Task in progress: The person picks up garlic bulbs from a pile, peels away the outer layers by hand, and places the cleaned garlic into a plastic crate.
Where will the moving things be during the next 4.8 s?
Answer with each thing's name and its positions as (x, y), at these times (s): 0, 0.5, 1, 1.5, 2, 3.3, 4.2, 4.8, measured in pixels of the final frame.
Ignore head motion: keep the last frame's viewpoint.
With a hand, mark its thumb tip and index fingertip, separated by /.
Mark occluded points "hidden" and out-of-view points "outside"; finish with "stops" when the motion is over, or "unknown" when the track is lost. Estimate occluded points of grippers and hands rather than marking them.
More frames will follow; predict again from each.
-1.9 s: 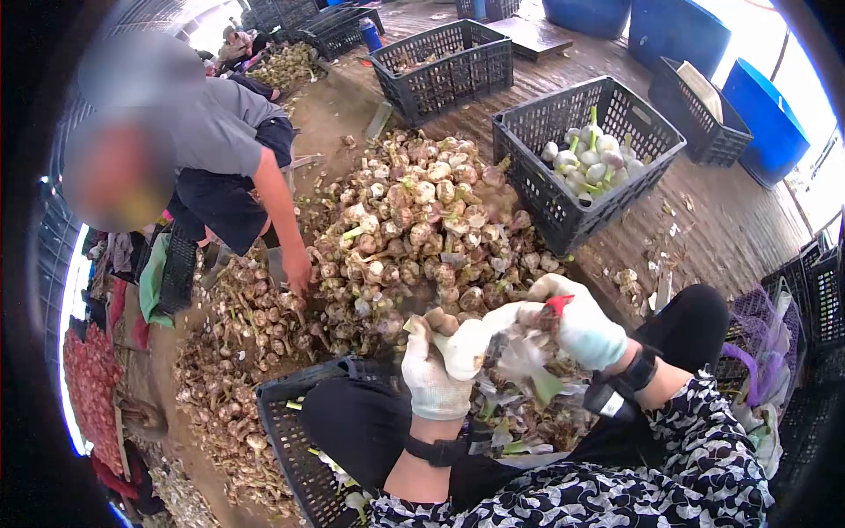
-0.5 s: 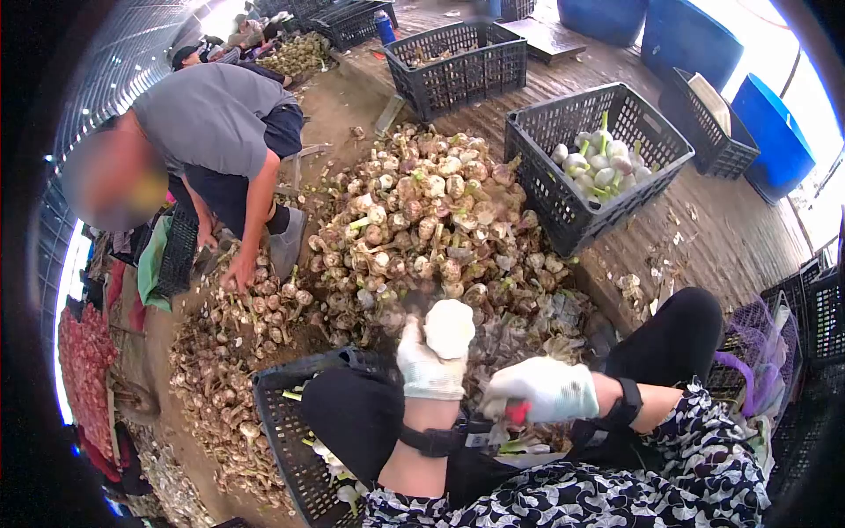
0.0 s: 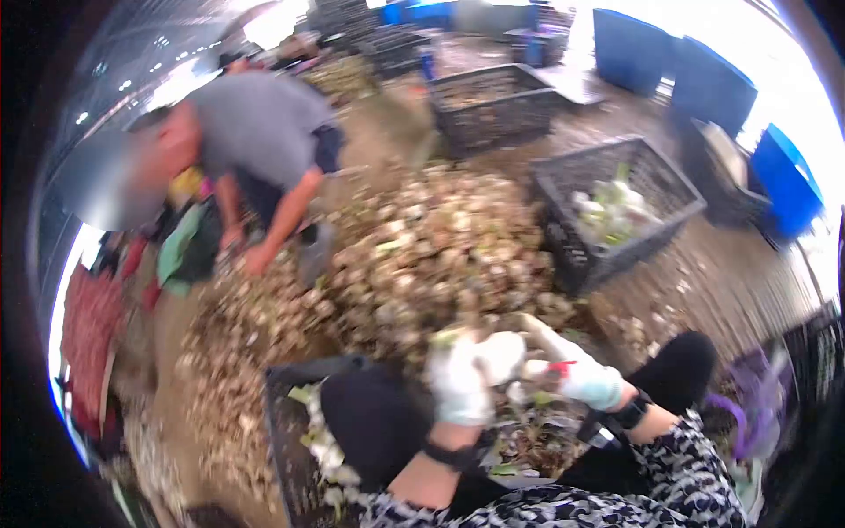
small knife with red-wrapped handle: (556, 370) (544, 344) (536, 328) (483, 312) (470, 296) (500, 294) (438, 235) (495, 173)
garlic bulb with stem: (499, 356) (572, 218) hidden hidden hidden hidden hidden hidden
brown unpeeled garlic bulb: hidden hidden hidden hidden hidden hidden (386, 232) (449, 185)
left hand: (467, 338)/(485, 338) (431, 385)/(419, 368) (342, 400)/(350, 391) (309, 352)/(302, 342) (296, 315)/(286, 314) (276, 348)/(271, 349) (385, 237)/(385, 224) (562, 157)/(530, 116)
right hand: (531, 369)/(521, 326) (562, 272)/(562, 249) (526, 345)/(519, 335) (472, 313)/(463, 318) (455, 303)/(454, 303) (497, 295)/(491, 299) (418, 230)/(404, 234) (519, 225)/(498, 223)

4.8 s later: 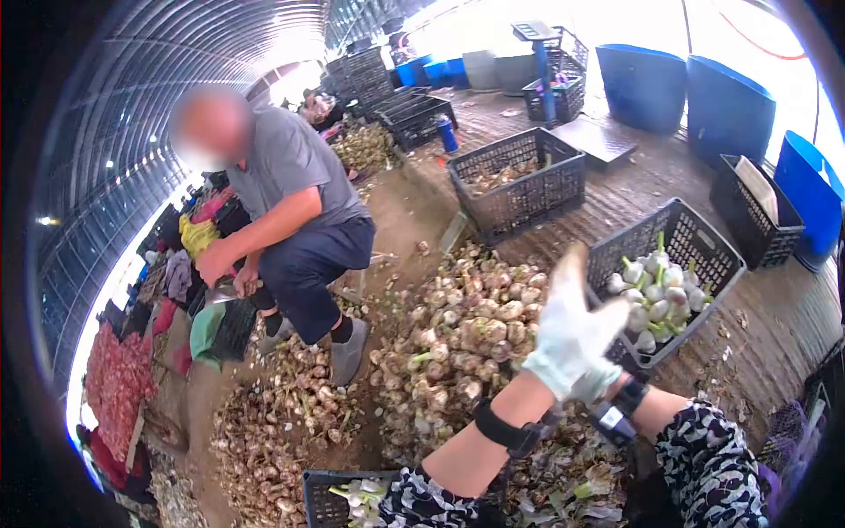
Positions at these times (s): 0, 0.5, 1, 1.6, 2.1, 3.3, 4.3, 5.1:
small knife with red-wrapped handle: (530, 298) (567, 240) (576, 401) (540, 396) (606, 455) (587, 474) (609, 469) (603, 476)
brown unpeeled garlic bulb: (481, 312) (530, 266) hidden hidden hidden hidden hidden hidden
garlic bulb with stem: hidden hidden hidden (516, 392) (546, 453) (542, 452) (558, 469) (563, 470)
left hand: (608, 309)/(570, 251) (447, 445)/(438, 417) (446, 439)/(439, 416) (447, 423)/(442, 411) (551, 466)/(533, 429) (546, 460)/(534, 425) (565, 490)/(565, 448) (562, 483)/(565, 448)
right hand: (559, 352)/(537, 351) (547, 236)/(526, 253) (571, 407)/(566, 404) (516, 398)/(517, 381) (576, 448)/(575, 427) (568, 460)/(569, 449) (583, 478)/(583, 458) (578, 477)/(587, 470)

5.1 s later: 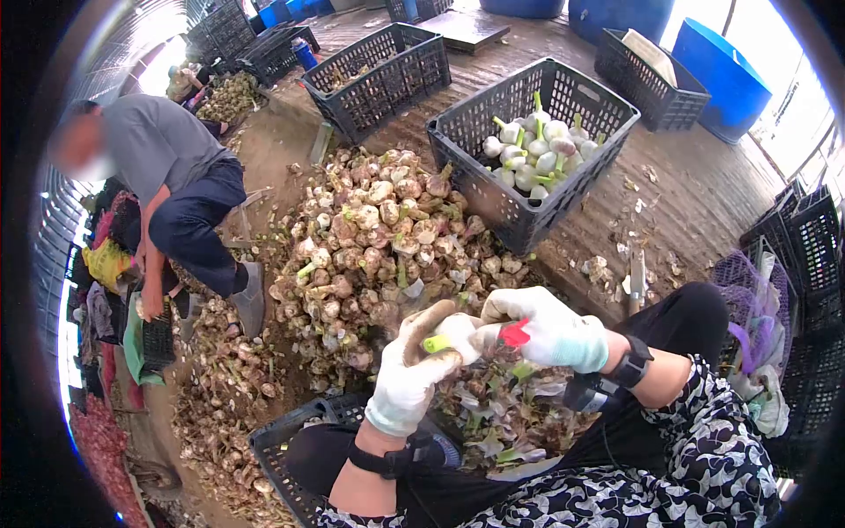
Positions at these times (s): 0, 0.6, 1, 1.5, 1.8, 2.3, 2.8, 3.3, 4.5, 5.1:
small knife with red-wrapped handle: (511, 335) (494, 342) (505, 353) (484, 384) (511, 341) (504, 332) (485, 340) (546, 341) (471, 293) (479, 306)
garlic bulb with stem: (457, 338) (429, 359) (433, 363) (432, 363) (434, 369) (423, 333) (423, 351) (435, 371) (442, 343) (433, 369)
left hand: (459, 355)/(452, 311) (390, 316)/(415, 293) (396, 323)/(415, 297) (405, 331)/(419, 304) (385, 333)/(412, 302) (387, 315)/(405, 295) (399, 327)/(410, 312) (402, 347)/(423, 327) (410, 330)/(417, 317) (397, 346)/(407, 332)
right hand: (475, 342)/(489, 333) (450, 346)/(449, 322) (461, 353)/(466, 347) (457, 375)/(464, 357) (461, 347)/(461, 353) (472, 349)/(487, 346) (449, 338)/(450, 336) (504, 349)/(499, 338) (444, 293)/(436, 309) (445, 330)/(432, 332)

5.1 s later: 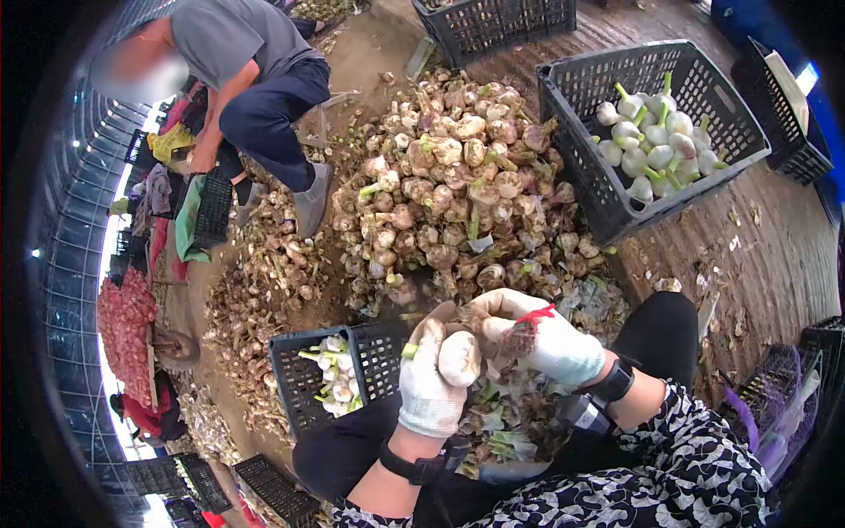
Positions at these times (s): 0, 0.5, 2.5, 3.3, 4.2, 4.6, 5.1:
small knife with red-wrapped handle: (531, 317) (512, 424) (489, 328) (483, 374) (534, 353) (539, 359) (524, 351)
garlic bulb with stem: (457, 359) (447, 360) (282, 364) hidden hidden hidden hidden
garlic bulb with stem: hidden hidden (430, 349) (456, 329) (466, 331) (467, 337) (463, 328)
left hand: (427, 324)/(446, 309) (430, 324)/(457, 318) (301, 349)/(274, 317) (410, 352)/(413, 314) (496, 373)/(446, 308) (501, 381)/(450, 318) (424, 339)/(460, 313)
right hand: (482, 334)/(471, 323) (491, 404)/(478, 396) (475, 329)/(481, 313) (457, 354)/(426, 307) (492, 338)/(481, 321) (493, 345)/(480, 325) (479, 353)/(471, 332)

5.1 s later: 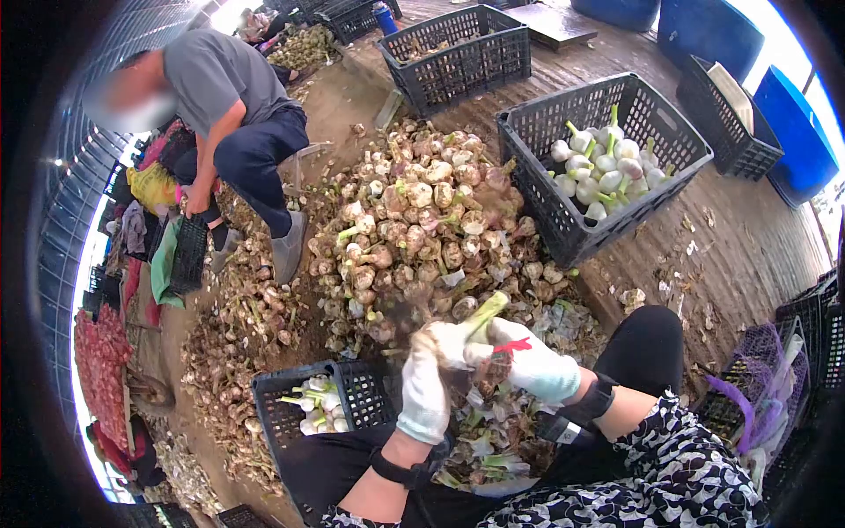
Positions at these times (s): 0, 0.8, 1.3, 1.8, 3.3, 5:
small knife with red-wrapped handle: (507, 348) (526, 353) (537, 341) (525, 354) (499, 379) (452, 351)
garlic bulb with stem: (448, 343) (447, 341) (466, 365) (468, 359) (418, 378) (590, 129)
left hand: (418, 344)/(446, 325) (450, 353)/(439, 318) (482, 388)/(464, 333) (493, 373)/(468, 327) (384, 333)/(413, 321) (322, 336)/(331, 320)
right hand: (468, 353)/(458, 339) (488, 366)/(467, 351) (506, 345)/(500, 321) (506, 347)/(514, 338) (484, 386)/(498, 385) (436, 360)/(440, 346)

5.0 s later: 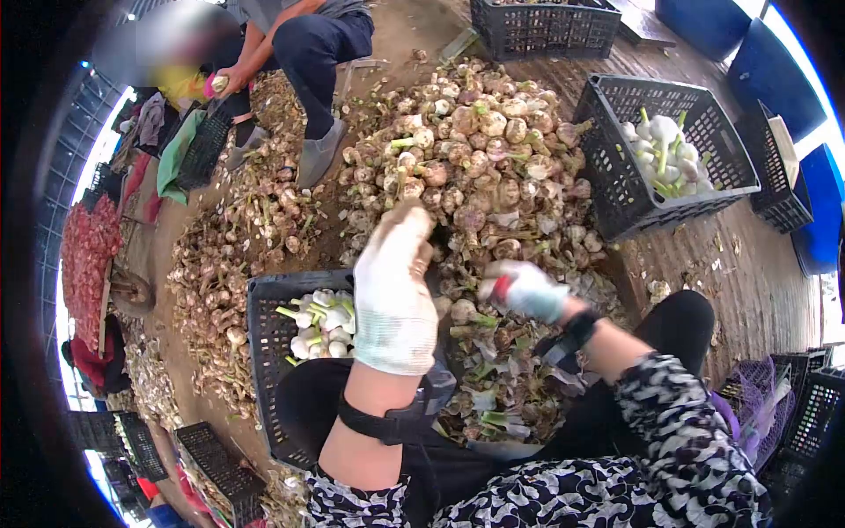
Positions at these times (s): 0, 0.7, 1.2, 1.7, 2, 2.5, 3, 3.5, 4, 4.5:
small knife with red-wrapped handle: (500, 286) (614, 281) (620, 263) (612, 275) (631, 275) (623, 275) (590, 290) (639, 243) (601, 258) (588, 298)
garlic bulb with stem: (463, 312) (535, 299) (539, 269) (544, 279) (545, 287) (549, 291) (534, 274) (561, 277) (542, 296) (539, 306)
left hand: (402, 218)/(411, 205) (504, 259)/(535, 266) (575, 299)/(525, 229) (574, 314)/(542, 237) (576, 312)/(555, 253) (554, 313)/(576, 280) (490, 245)/(529, 245) (553, 282)/(534, 241) (581, 328)/(565, 265) (568, 335)/(545, 264)
right hand: (484, 291)/(485, 278) (583, 282)/(582, 252) (584, 251)/(571, 252) (577, 261)/(557, 253) (593, 273)/(561, 252) (591, 270)/(567, 264) (581, 278)/(569, 264) (601, 242)/(583, 241) (585, 262)/(579, 251) (576, 297)/(567, 279)

